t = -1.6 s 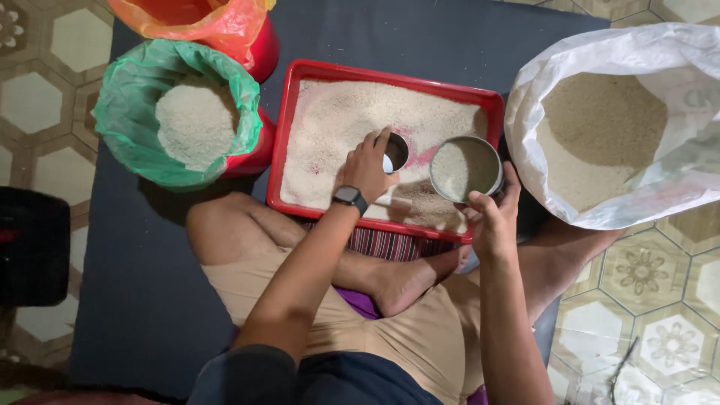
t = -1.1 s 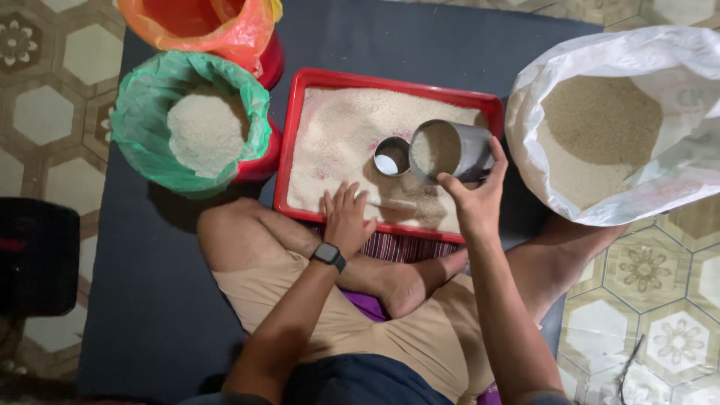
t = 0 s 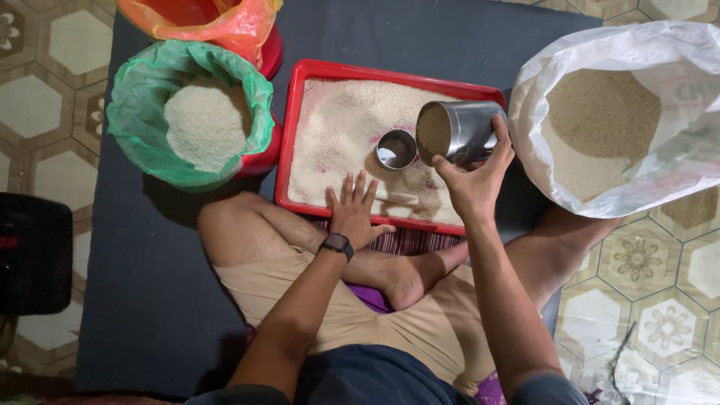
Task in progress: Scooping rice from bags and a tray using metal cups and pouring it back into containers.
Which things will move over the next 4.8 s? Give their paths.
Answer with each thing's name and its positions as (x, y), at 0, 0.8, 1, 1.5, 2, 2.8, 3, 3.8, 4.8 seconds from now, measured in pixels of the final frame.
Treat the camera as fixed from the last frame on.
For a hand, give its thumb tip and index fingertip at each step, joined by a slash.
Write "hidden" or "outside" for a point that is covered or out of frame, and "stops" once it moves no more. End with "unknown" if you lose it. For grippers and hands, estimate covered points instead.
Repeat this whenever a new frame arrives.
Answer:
large metal cup: (460, 133) (458, 126) (455, 129) (455, 129) (451, 128) (453, 129) (453, 127) (448, 125) (421, 143)
short white pipe: (385, 196) (385, 196) (385, 196) (385, 196) (383, 205) (378, 205) (382, 202) (359, 159) (334, 109)
left hand: (393, 231)/(376, 180) (396, 230)/(377, 181) (396, 224)/(387, 193) (394, 218)/(389, 196) (388, 220)/(392, 204) (387, 222)/(392, 205) (386, 217)/(396, 197) (353, 171)/(350, 151) (340, 117)/(354, 98)
right hand: (436, 157)/(499, 114) (428, 161)/(492, 110) (425, 163)/(487, 112) (426, 166)/(484, 112) (423, 168)/(479, 113) (424, 167)/(477, 110) (424, 168)/(476, 111) (422, 168)/(466, 109) (412, 189)/(425, 141)

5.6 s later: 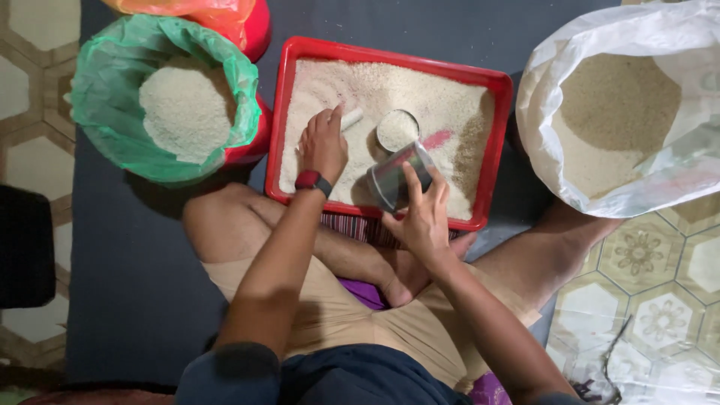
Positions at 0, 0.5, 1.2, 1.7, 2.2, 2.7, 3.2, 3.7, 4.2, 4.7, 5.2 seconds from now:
large metal cup: (402, 177) (460, 159) (389, 158) (407, 159) (438, 155) (436, 126) (417, 110) (456, 142) (439, 168) (441, 169) (445, 164)
short white pipe: (335, 128) (317, 123) (317, 123) (317, 123) (317, 123) (315, 128) (322, 131) (345, 111) (385, 89) (381, 123) (382, 95)
left hand: (339, 139)/(339, 109) (332, 171)/(312, 153) (355, 145)/(349, 143) (387, 149)/(385, 135) (377, 148)/(377, 130) (313, 143)/(311, 124) (323, 150)/(315, 128) (342, 131)/(339, 102) (368, 104)/(380, 79) (365, 126)/(377, 111) (367, 109)/(385, 84)
right hand: (387, 210)/(405, 161) (425, 184)/(470, 139) (358, 179)/(406, 144) (385, 173)/(433, 146) (438, 167)/(482, 153) (403, 158)/(466, 108) (399, 153)/(429, 93) (424, 177)/(476, 134) (427, 184)/(473, 149) (432, 181)/(474, 149) (440, 177)/(480, 149)

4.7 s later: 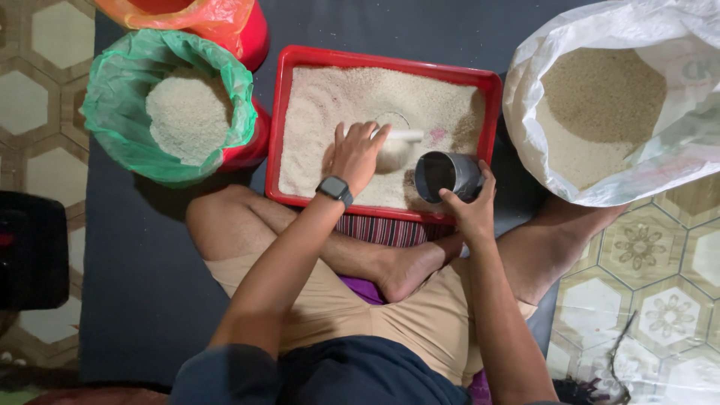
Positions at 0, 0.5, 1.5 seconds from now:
short white pipe: (388, 134) (390, 107) (365, 158)
left hand: (373, 137)/(385, 123) (376, 121)/(392, 98) (360, 173)/(365, 151)

